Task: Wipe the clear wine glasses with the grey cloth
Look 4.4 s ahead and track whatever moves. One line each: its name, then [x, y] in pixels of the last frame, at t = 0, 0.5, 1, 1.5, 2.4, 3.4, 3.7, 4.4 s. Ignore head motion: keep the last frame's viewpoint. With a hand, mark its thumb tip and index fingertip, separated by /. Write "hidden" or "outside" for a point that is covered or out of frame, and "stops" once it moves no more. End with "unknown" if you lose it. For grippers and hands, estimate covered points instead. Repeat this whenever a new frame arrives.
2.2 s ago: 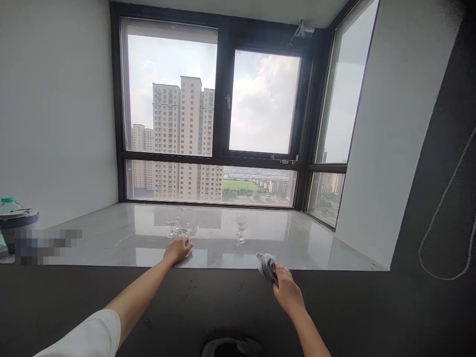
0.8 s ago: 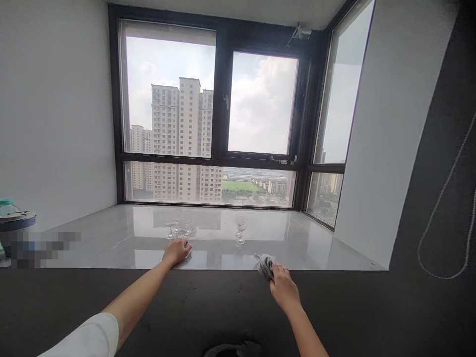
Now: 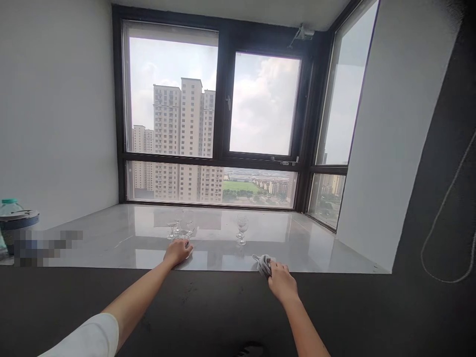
right hand: [274, 276]/[269, 264] [274, 272]/[270, 264] [273, 272]/[270, 264] [273, 273]/[270, 265] [273, 272]/[271, 264] [272, 272]/[274, 261] [260, 249]/[258, 239] [216, 307]/[220, 327]

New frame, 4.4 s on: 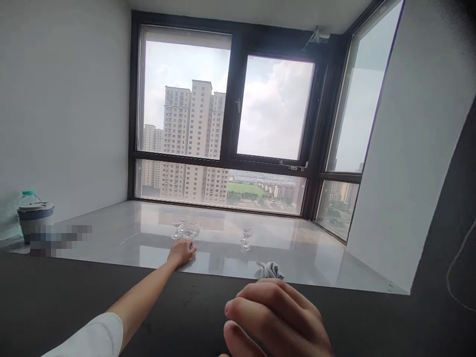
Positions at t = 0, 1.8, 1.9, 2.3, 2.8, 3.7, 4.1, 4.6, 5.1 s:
grey cloth: [270, 272] [279, 268] [277, 266] [276, 263] [266, 263] [265, 268] [259, 274] [251, 284] [248, 292]
clear wine glass: [190, 235] [195, 236] [204, 240] [246, 259] [252, 264] [253, 267] [250, 270] [243, 273] [241, 276]
right hand: [225, 323]/[227, 344] [284, 275]/[285, 261] [283, 272]/[287, 259] [281, 268]/[282, 256] [271, 270]/[267, 257] [270, 273]/[268, 261] [263, 276]/[266, 256] [253, 276]/[254, 258] [252, 292]/[252, 258]

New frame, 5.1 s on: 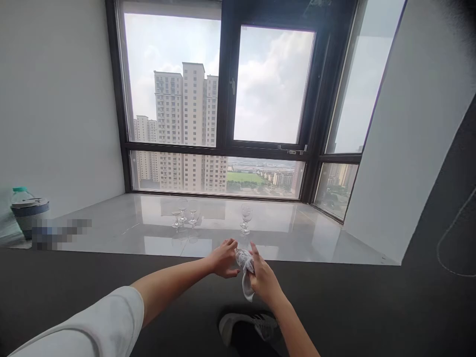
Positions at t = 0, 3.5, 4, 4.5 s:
grey cloth: [248, 272] [273, 245] stops
clear wine glass: [242, 258] [251, 229] stops
clear wine glass: [183, 217] [177, 211] [188, 228] [192, 230]
left hand: [239, 274]/[237, 259] [182, 217]/[176, 219] [193, 233]/[185, 237] [196, 237]/[194, 240]
right hand: [252, 271]/[251, 241] [279, 245]/[283, 238] [277, 243]/[283, 238] [272, 250]/[280, 234]

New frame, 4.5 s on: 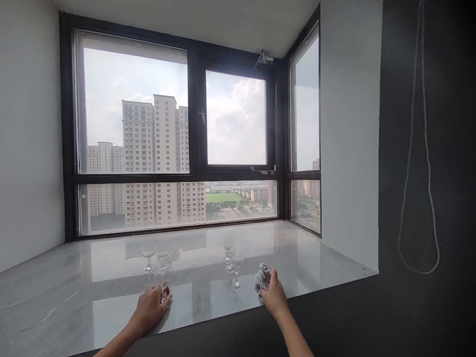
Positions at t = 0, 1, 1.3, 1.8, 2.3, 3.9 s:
grey cloth: [263, 280] [193, 246] [187, 254] [187, 259] [213, 267] [202, 274]
clear wine glass: [163, 287] [171, 287] [173, 289] [176, 286] [205, 271] hidden
left hand: [170, 292]/[167, 298] [176, 297]/[178, 297] [176, 299]/[177, 302] [179, 300]/[180, 303] [200, 275]/[200, 283] unknown
right hand: [264, 288]/[269, 265] [194, 259]/[201, 233] [192, 265]/[193, 240] [195, 259]/[190, 242] [226, 272]/[213, 254] [200, 276]/[201, 251]

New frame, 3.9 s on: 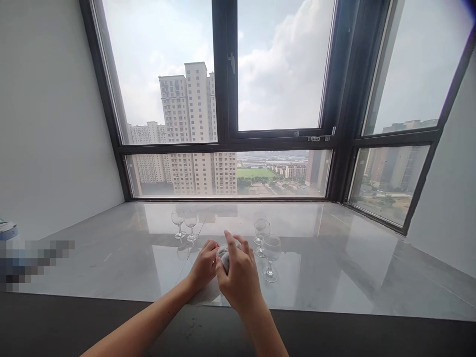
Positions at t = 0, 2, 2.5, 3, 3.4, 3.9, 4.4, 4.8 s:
grey cloth: [225, 259] [279, 295] [292, 293] [299, 270] [322, 253] [306, 261] stops
clear wine glass: hidden [217, 249] [217, 248] [218, 247] [220, 244] [221, 243] [236, 237] [239, 236]
right hand: [222, 261]/[224, 232] [284, 303]/[289, 274] [294, 302]/[301, 277] [300, 270]/[310, 251] [326, 249]/[338, 246] [311, 254]/[320, 250] stops

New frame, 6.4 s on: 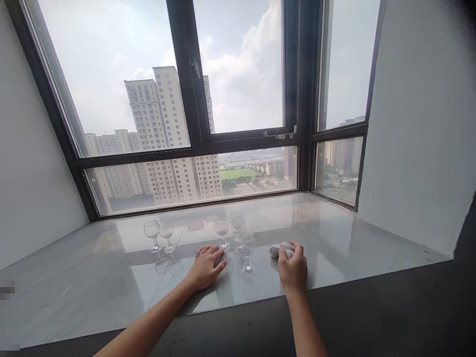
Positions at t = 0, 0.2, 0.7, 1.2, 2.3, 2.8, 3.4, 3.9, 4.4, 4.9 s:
grey cloth: [280, 251] [279, 251] [281, 252] [279, 251] [280, 252] [281, 250] [251, 245] [222, 253] [213, 264] [211, 278]
clear wine glass: [167, 236] [167, 236] [167, 236] hidden [188, 232] [218, 247] [223, 251] [215, 255] [211, 261] [211, 266]
left hand: [225, 262]/[226, 251] [225, 262]/[226, 250] [208, 253]/[210, 254] unknown
right hand: [283, 247]/[289, 241] [283, 247]/[289, 242] [284, 247]/[290, 242] [284, 247]/[290, 242] [285, 247]/[289, 243] [288, 246]/[292, 243] [260, 238]/[262, 233] [223, 256]/[221, 241] [214, 268]/[216, 229] [213, 300]/[213, 242]

